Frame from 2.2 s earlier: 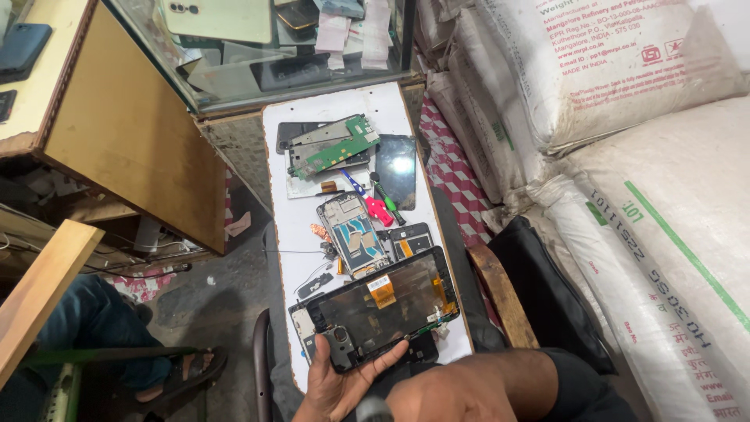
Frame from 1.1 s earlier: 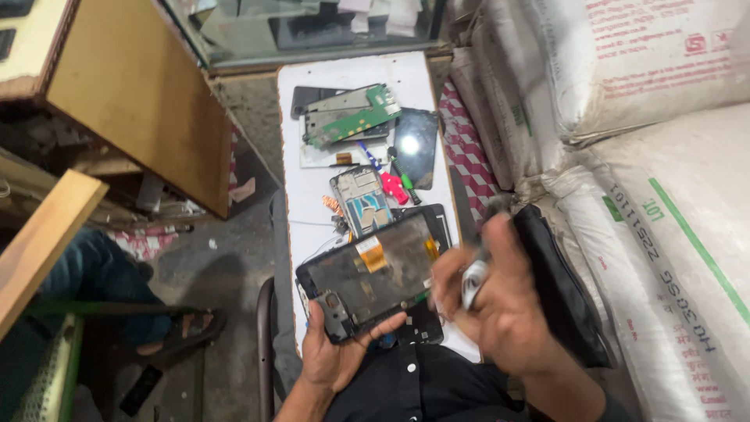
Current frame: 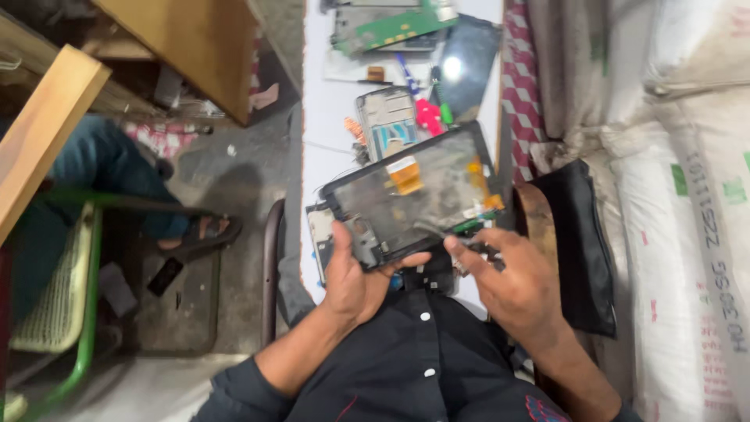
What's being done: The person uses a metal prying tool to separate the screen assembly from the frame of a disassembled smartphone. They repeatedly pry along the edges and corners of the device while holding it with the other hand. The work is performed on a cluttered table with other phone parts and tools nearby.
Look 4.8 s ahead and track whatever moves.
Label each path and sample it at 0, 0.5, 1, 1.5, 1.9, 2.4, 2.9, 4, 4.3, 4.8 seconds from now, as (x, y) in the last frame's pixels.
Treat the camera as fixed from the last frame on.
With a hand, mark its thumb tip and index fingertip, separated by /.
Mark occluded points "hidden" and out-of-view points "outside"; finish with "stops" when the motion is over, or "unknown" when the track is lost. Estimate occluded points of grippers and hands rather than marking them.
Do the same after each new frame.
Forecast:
black tablet screen assembly: (412, 195) (409, 184) (426, 201) (413, 185) (415, 189) (415, 192) (415, 190) (485, 240) (566, 193) (574, 170)
metal prying tool: (462, 243) (470, 224) (472, 242) (461, 245) (474, 238) (458, 255) (461, 245) (587, 229) (610, 228) (586, 218)
left hand: (333, 220)/(393, 200) (333, 215)/(389, 193) (357, 218)/(408, 196) (363, 217)/(405, 201) (367, 222)/(412, 205) (364, 223)/(431, 208) (368, 221)/(435, 213) (414, 226)/(437, 217) (428, 234)/(435, 196) (467, 390)/(484, 379)
right hand: (483, 243)/(462, 226) (482, 242)/(459, 221) (468, 221)/(453, 206) (474, 254)/(458, 237) (472, 256)/(458, 236) (473, 263)/(457, 245) (459, 261)/(447, 244) (554, 225)/(531, 208) (626, 198)/(587, 171) (614, 184)/(586, 170)

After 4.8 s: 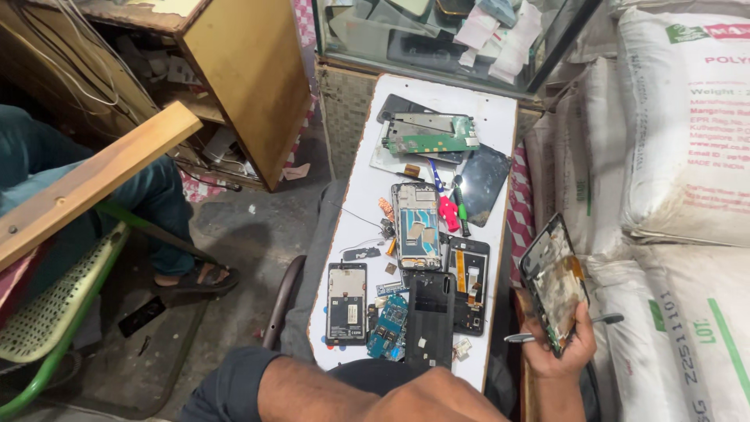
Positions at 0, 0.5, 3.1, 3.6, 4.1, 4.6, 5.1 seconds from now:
black tablet screen assembly: (554, 285) (549, 282) (546, 291) (543, 288) (544, 288) (532, 301) (428, 304)
metal prying tool: (565, 329) (561, 327) (566, 333) (564, 329) (565, 329) (573, 338) (505, 344)
right hand: (587, 302)/(565, 286) (581, 301)/(559, 281) (590, 310)/(561, 286) (588, 305)/(562, 282) (588, 305)/(563, 282) (586, 320)/(558, 294) (476, 334)/(467, 311)

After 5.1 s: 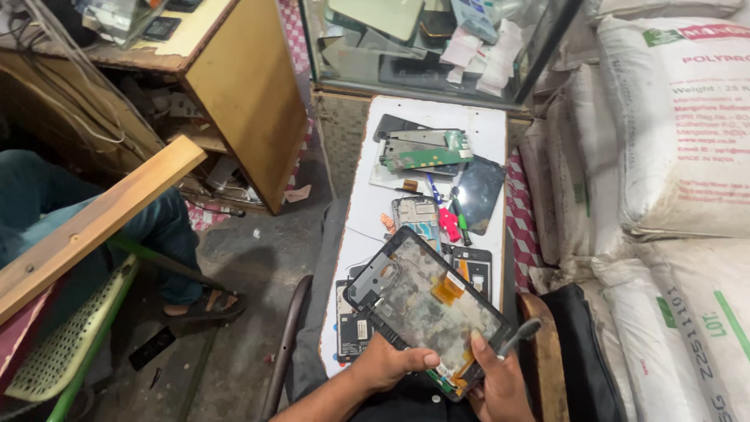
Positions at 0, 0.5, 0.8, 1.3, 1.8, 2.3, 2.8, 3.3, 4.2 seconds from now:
black tablet screen assembly: (429, 311) (405, 305) (408, 314) (422, 335) (432, 339) (428, 332) (427, 332) (424, 322) (405, 301)
metal prying tool: (509, 346) (501, 317) (498, 303) (504, 323) (494, 319) (472, 310) (467, 311) (469, 306) (481, 309)
left hand: (432, 357)/(439, 317) (366, 322)/(413, 287) (359, 301)/(420, 291) (354, 295)/(452, 298) (378, 303)/(450, 315) (380, 305)/(445, 314) (378, 305)/(442, 312) (373, 300)/(434, 301) (347, 280)/(422, 275)
right hand: (478, 337)/(469, 316) (474, 301)/(480, 278) (498, 319)/(493, 276) (492, 327)/(500, 288) (491, 333)/(496, 292) (478, 333)/(472, 293) (476, 334)/(469, 297) (471, 323)/(467, 287) (481, 328)/(479, 299)

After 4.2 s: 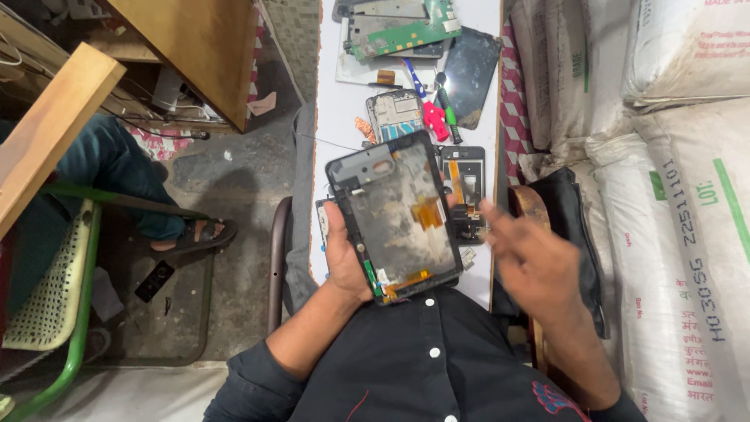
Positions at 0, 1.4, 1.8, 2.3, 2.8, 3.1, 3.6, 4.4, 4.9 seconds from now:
black tablet screen assembly: (395, 217) (388, 205) (393, 210) (418, 212) (408, 187) (379, 172) (376, 171) (364, 176) (356, 181)
metal prying tool: (483, 216) (480, 237) (483, 222) (527, 205) (508, 204) (461, 236) (465, 224) (433, 237) (434, 230)
left hand: (324, 202)/(412, 184) (309, 190)/(397, 165) (321, 202)/(405, 185) (398, 227)/(423, 202) (388, 212)/(409, 190) (358, 202)/(382, 174) (354, 204)/(381, 179) (351, 209)/(387, 185) (346, 220)/(381, 192)
right hand: (483, 235)/(481, 204) (468, 248)/(475, 216) (464, 241)/(478, 206) (495, 223)/(494, 209) (491, 224)/(498, 184) (470, 255)/(463, 209) (471, 250)/(457, 205) (446, 257)/(431, 216) (444, 255)/(429, 215)

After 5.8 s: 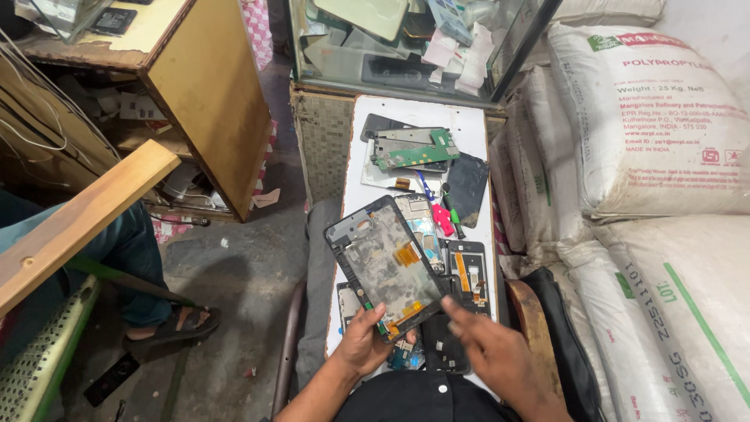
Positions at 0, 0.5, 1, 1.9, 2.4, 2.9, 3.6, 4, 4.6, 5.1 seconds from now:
black tablet screen assembly: (384, 267) (394, 272) (416, 293) (422, 295) (413, 279) (430, 297) (432, 300) (425, 300) (423, 298) (417, 292)
metal prying tool: (450, 309) (469, 301) (469, 290) (474, 276) (465, 281) (480, 266) (469, 265) (471, 257) (459, 261) (468, 264)
left hand: (381, 304)/(408, 297) (390, 313)/(406, 299) (401, 328)/(412, 313) (412, 324)/(421, 310) (410, 319)/(420, 307) (420, 329)/(429, 317) (422, 332)/(430, 320) (418, 328)/(427, 320) (416, 330)/(428, 325) (405, 318)/(418, 311)
right hand: (458, 331)/(447, 294) (479, 315)/(468, 287) (482, 310)/(476, 279) (481, 299)/(478, 272) (473, 299)/(471, 270) (485, 290)/(486, 264) (476, 290)/(477, 257) (476, 283)/(473, 249) (477, 286)/(471, 251) (477, 289)/(475, 261)

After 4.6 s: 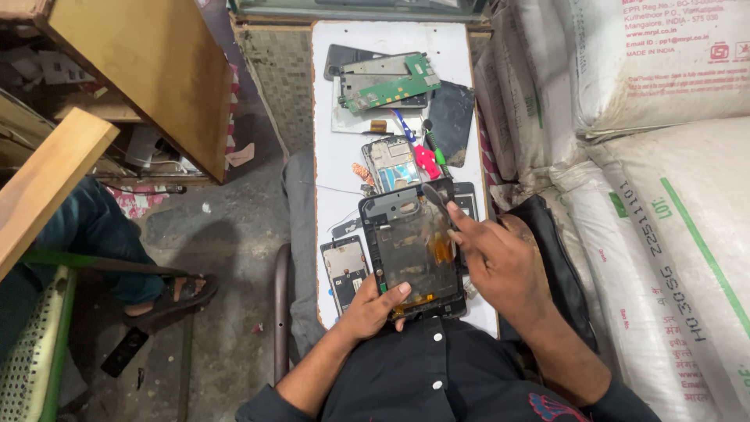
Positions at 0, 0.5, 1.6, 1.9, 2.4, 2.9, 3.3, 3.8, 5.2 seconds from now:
black tablet screen assembly: (411, 251) (405, 244) (370, 223) (377, 223) (361, 215) (346, 214) (344, 221) (339, 213) (342, 206)
metal prying tool: (445, 209) (457, 211) (440, 244) (439, 247) (443, 252) (440, 261) (438, 260) (430, 250) (431, 243)
left hand: (407, 285)/(420, 277) (394, 273)/(408, 263) (370, 262)/(384, 250) (375, 262)/(384, 251) (364, 254)/(376, 242) (355, 253)/(365, 240) (356, 258)/(366, 245) (340, 251)/(355, 234) (339, 247)/(372, 229)
right hand: (467, 233)/(458, 197) (468, 237)/(463, 207) (451, 267)/(445, 239) (451, 268)/(445, 243) (455, 275)/(448, 246) (452, 282)/(444, 250) (454, 282)/(444, 250) (455, 280)/(433, 248) (451, 262)/(432, 236)

